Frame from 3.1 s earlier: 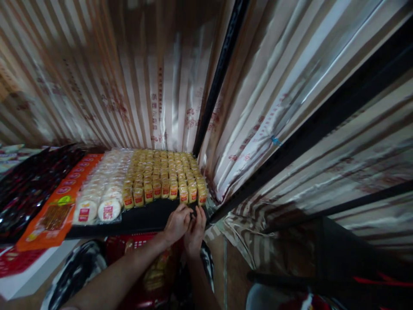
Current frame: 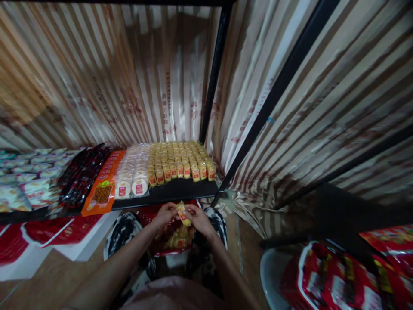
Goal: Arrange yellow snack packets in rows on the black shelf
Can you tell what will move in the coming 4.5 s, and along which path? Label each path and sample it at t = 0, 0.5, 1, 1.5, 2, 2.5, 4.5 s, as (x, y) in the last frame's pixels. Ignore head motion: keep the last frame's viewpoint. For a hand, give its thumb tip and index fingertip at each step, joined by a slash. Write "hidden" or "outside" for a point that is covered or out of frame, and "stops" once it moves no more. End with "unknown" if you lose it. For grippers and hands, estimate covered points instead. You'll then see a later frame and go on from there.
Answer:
yellow snack packet with red label: (183, 214) (193, 191) (203, 175) stops
left hand: (183, 209)/(179, 209) (194, 191)/(191, 189) (203, 175)/(201, 170) (207, 175)/(204, 167) (206, 180)/(208, 176) (205, 180)/(208, 175) unknown
right hand: (183, 211)/(182, 209) (198, 194)/(199, 187) (208, 189)/(207, 180) (208, 188)/(207, 177) (206, 185)/(206, 177) (206, 184)/(206, 177) (175, 237)/(174, 241)

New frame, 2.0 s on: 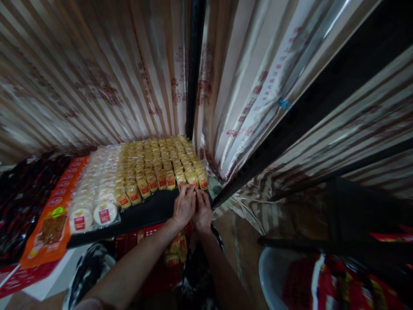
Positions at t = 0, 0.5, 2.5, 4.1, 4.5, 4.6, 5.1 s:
right hand: (195, 199)/(195, 187) (195, 197)/(195, 186) (162, 258)/(163, 261) unknown

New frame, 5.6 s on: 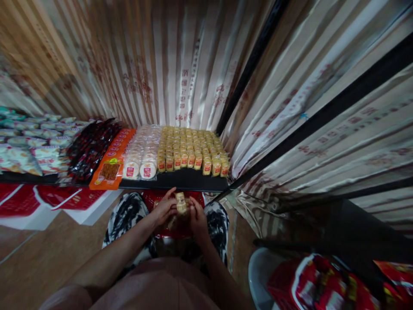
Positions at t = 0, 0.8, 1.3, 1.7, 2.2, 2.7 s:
yellow snack packet with red label: (181, 203) (193, 190) (193, 189) (193, 181) (199, 167) (202, 165)
left hand: (179, 202)/(177, 190) (189, 197)/(188, 189) (191, 195)/(191, 187) (190, 181)/(192, 170) (198, 168)/(202, 161) (200, 166)/(200, 155)
right hand: (192, 207)/(189, 198) (195, 192)/(193, 188) (198, 190)/(203, 182) (198, 188)/(200, 179) (205, 180)/(203, 171) (205, 178)/(203, 169)

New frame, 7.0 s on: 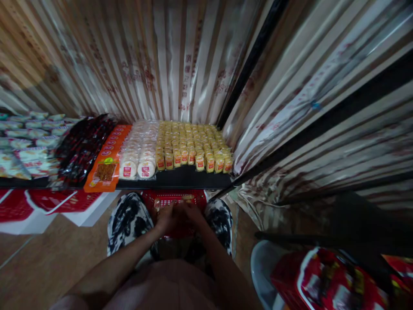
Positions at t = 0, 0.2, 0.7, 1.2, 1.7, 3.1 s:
yellow snack packet with red label: hidden (179, 203) (183, 195) (189, 173) (193, 167) (194, 160)
left hand: (176, 214)/(176, 201) (177, 204)/(177, 193) (184, 194)/(180, 185) (187, 173)/(185, 166) (193, 166)/(191, 160) (192, 165)/(195, 159)

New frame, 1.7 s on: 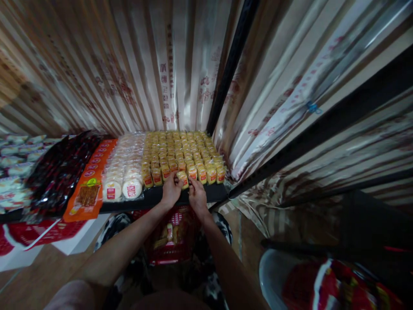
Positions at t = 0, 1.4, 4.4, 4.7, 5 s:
left hand: (182, 180)/(180, 173) (181, 178)/(184, 172) (174, 222)/(174, 224) unknown
right hand: (192, 187)/(188, 177) (190, 186)/(191, 177) (176, 228)/(176, 220) (179, 226)/(182, 216) (179, 218)/(186, 209)

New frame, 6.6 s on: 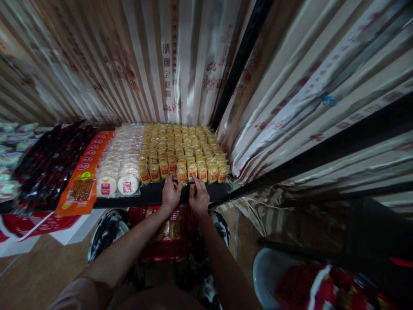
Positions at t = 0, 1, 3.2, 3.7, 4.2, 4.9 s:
right hand: (193, 187)/(192, 175) (190, 190)/(186, 181) unknown

